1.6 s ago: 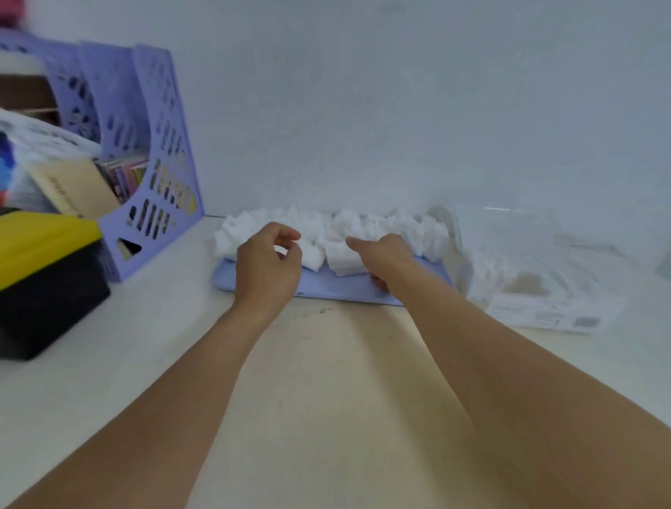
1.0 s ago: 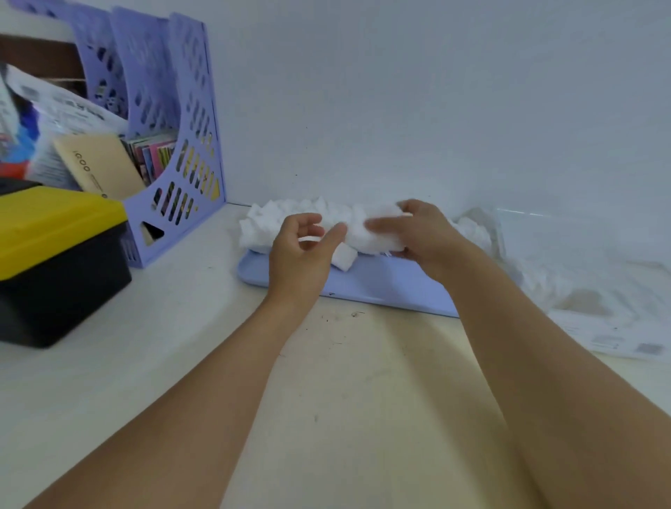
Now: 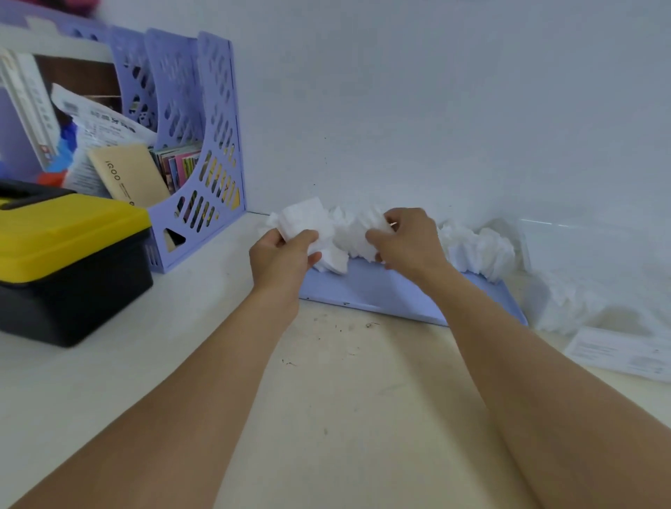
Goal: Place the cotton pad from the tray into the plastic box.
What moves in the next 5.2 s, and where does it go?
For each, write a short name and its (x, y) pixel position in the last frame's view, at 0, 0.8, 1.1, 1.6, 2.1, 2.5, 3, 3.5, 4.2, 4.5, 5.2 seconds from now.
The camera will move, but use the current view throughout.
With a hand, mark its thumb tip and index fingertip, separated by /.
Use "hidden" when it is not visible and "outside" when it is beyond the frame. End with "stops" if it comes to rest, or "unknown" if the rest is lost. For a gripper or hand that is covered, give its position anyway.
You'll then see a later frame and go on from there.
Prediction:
stack of white cotton pads: (305, 222) (351, 237) (349, 234) (356, 247) (355, 257) (350, 242) (293, 214) (246, 215) (291, 222) (315, 235) (322, 238)
left hand: (314, 233)/(308, 229) (337, 234)/(346, 236) (337, 229)/(348, 227) (357, 221)/(364, 226) (355, 226)/(376, 227) (364, 244)/(370, 222) (319, 207)/(313, 206) (264, 214)/(245, 214) (319, 230)/(307, 224) (301, 225)/(324, 220) (299, 218)/(319, 219)
right hand: (373, 234)/(385, 244) (359, 222)/(359, 230) (353, 227)/(353, 235) (355, 219)/(343, 211) (352, 186)/(333, 200) (335, 219)/(335, 225) (352, 212)/(343, 217) (322, 268)/(333, 243) (327, 211)/(324, 217) (326, 233)/(321, 243) (335, 244)/(337, 237)

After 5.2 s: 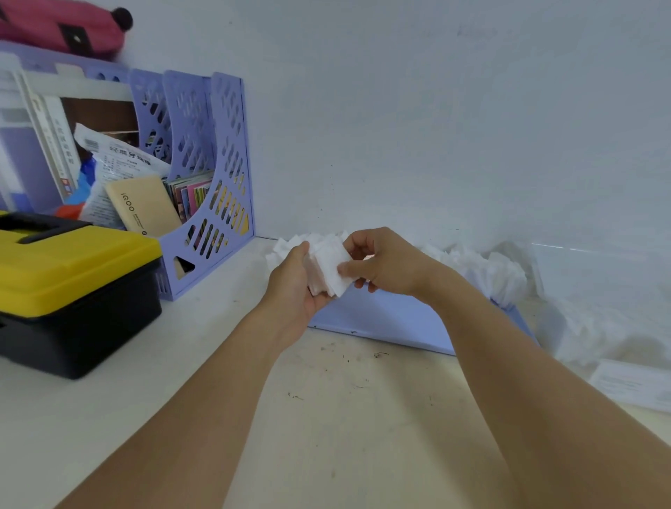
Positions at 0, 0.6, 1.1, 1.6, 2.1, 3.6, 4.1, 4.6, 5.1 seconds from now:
stack of white cotton pads: (329, 265) (335, 274) (337, 270) (339, 267) (256, 238) (525, 270) (540, 287) (568, 295) (619, 303)
left hand: (306, 245)/(325, 246) (321, 255)/(340, 256) (329, 257)/(342, 253) (335, 249)/(341, 249) (268, 230)/(255, 237) (500, 261)/(506, 248) (569, 256)/(528, 267) (605, 293)/(577, 265) (655, 334)/(584, 264)
right hand: (342, 272)/(343, 264) (348, 272)/(339, 255) (351, 271)/(327, 248) (348, 236)/(330, 216) (330, 294)/(338, 273) (556, 281)/(533, 292) (558, 297)/(547, 318) (589, 255)/(576, 231) (624, 286)/(611, 297)

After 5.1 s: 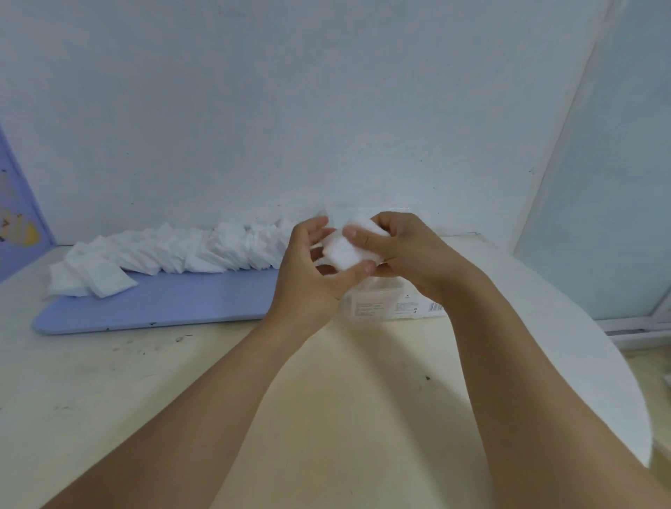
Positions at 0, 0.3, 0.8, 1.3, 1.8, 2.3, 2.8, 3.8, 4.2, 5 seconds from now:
stack of white cotton pads: (352, 246) (377, 258) hidden hidden hidden hidden hidden hidden hidden hidden
stack of white cotton pads: (92, 276) (92, 276) (92, 276) (92, 276) (92, 276) (92, 276) (83, 274) (285, 241) (275, 254) (277, 254)
left hand: (371, 264)/(330, 220) (377, 301)/(352, 243) (373, 305)/(371, 293) (382, 302)/(371, 291) (376, 302)/(367, 294) (81, 260)/(20, 255) (96, 271)/(66, 262) (257, 247)/(272, 235) (268, 256)/(276, 236) (263, 254)/(277, 248)
right hand: (347, 232)/(354, 242) (374, 237)/(382, 254) (375, 282)/(399, 265) (385, 280)/(383, 273) (357, 257)/(378, 284) (141, 278)/(129, 268) (112, 295)/(97, 305) (293, 237)/(301, 239) (271, 251)/(269, 256) (268, 245)/(275, 236)

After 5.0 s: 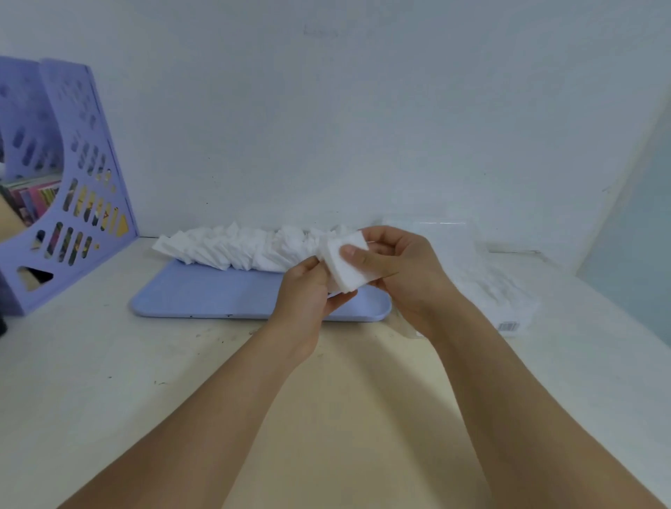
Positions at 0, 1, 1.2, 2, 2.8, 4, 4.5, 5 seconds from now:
clear plastic box with lid: (480, 294) (480, 294) (480, 294) (480, 294) (480, 294) (477, 308) (512, 321) (507, 319)
stack of white cotton pads: (348, 260) (393, 264) (460, 243) hidden hidden hidden hidden hidden
left hand: (336, 259)/(348, 254) (387, 280)/(364, 242) (420, 321)/(410, 273) (426, 330)/(424, 297) (426, 333)/(422, 286) (415, 242)/(403, 246) (382, 231)/(420, 237) (439, 285)/(455, 271)
right hand: (346, 251)/(351, 242) (388, 255)/(407, 265) (462, 228)/(467, 243) (414, 297)/(448, 284) (425, 267)/(447, 286) (504, 264)/(502, 281) (630, 223)/(537, 258) (481, 287)/(479, 271)

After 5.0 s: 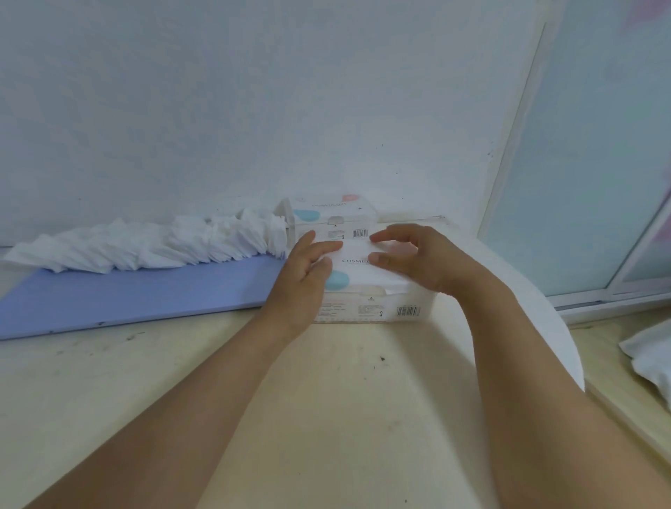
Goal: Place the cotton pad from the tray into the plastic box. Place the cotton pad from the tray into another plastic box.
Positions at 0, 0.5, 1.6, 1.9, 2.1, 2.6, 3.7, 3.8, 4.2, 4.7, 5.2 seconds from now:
clear plastic box with lid: (367, 283) (428, 244) (367, 209) stops
clear plastic box with lid: (329, 217) (329, 217) (277, 218) (273, 229) (275, 242) (302, 254) (312, 295) stops
blue plastic tray: (136, 291) (136, 291) (136, 291) (136, 291) (136, 291) (136, 291) (124, 313) (115, 314) stops
stack of white cotton pads: hidden hidden hidden hidden hidden hidden (274, 262) (274, 262) (276, 256) (281, 243) (235, 245)
left hand: (329, 259)/(343, 243) (341, 266)/(335, 244) (264, 257)/(253, 235) (278, 260)/(243, 219) (316, 271)/(271, 215) (339, 300)/(296, 218) (321, 374)/(299, 301) (311, 341)/(295, 298) (241, 271)/(241, 272) (215, 251)/(215, 256) (224, 241)/(226, 234)
right hand: (367, 255)/(368, 240) (444, 247)/(438, 228) (333, 225)/(329, 213) (341, 230)/(333, 223) (357, 241)/(353, 233) (374, 237)/(360, 218) (299, 261)/(323, 226) (263, 249)/(291, 227) (273, 259)/(275, 232) (294, 234)/(298, 241) (242, 241)/(244, 236)

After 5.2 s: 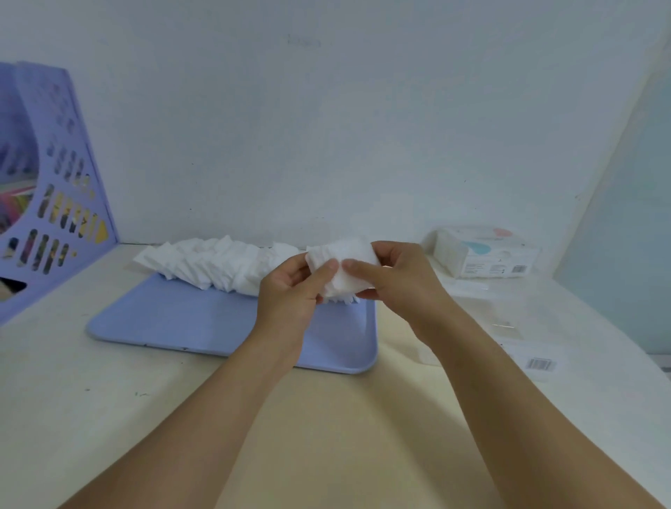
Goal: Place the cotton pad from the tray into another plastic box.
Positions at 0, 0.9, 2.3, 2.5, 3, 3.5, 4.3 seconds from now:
stack of white cotton pads: (342, 268) (345, 265) (345, 266) (349, 264) (345, 267) (261, 258) (280, 265)
left hand: (333, 263)/(331, 256) (323, 265)/(337, 258) (326, 266)/(341, 262) (330, 268)/(346, 263) (338, 264)/(355, 258) (264, 252)/(267, 254) (281, 262)/(281, 263)
right hand: (350, 265)/(348, 260) (364, 258)/(363, 261) (368, 244)/(368, 256) (358, 247)/(365, 268) (355, 221)/(359, 220) (347, 285)/(365, 259) (347, 270)/(362, 277)

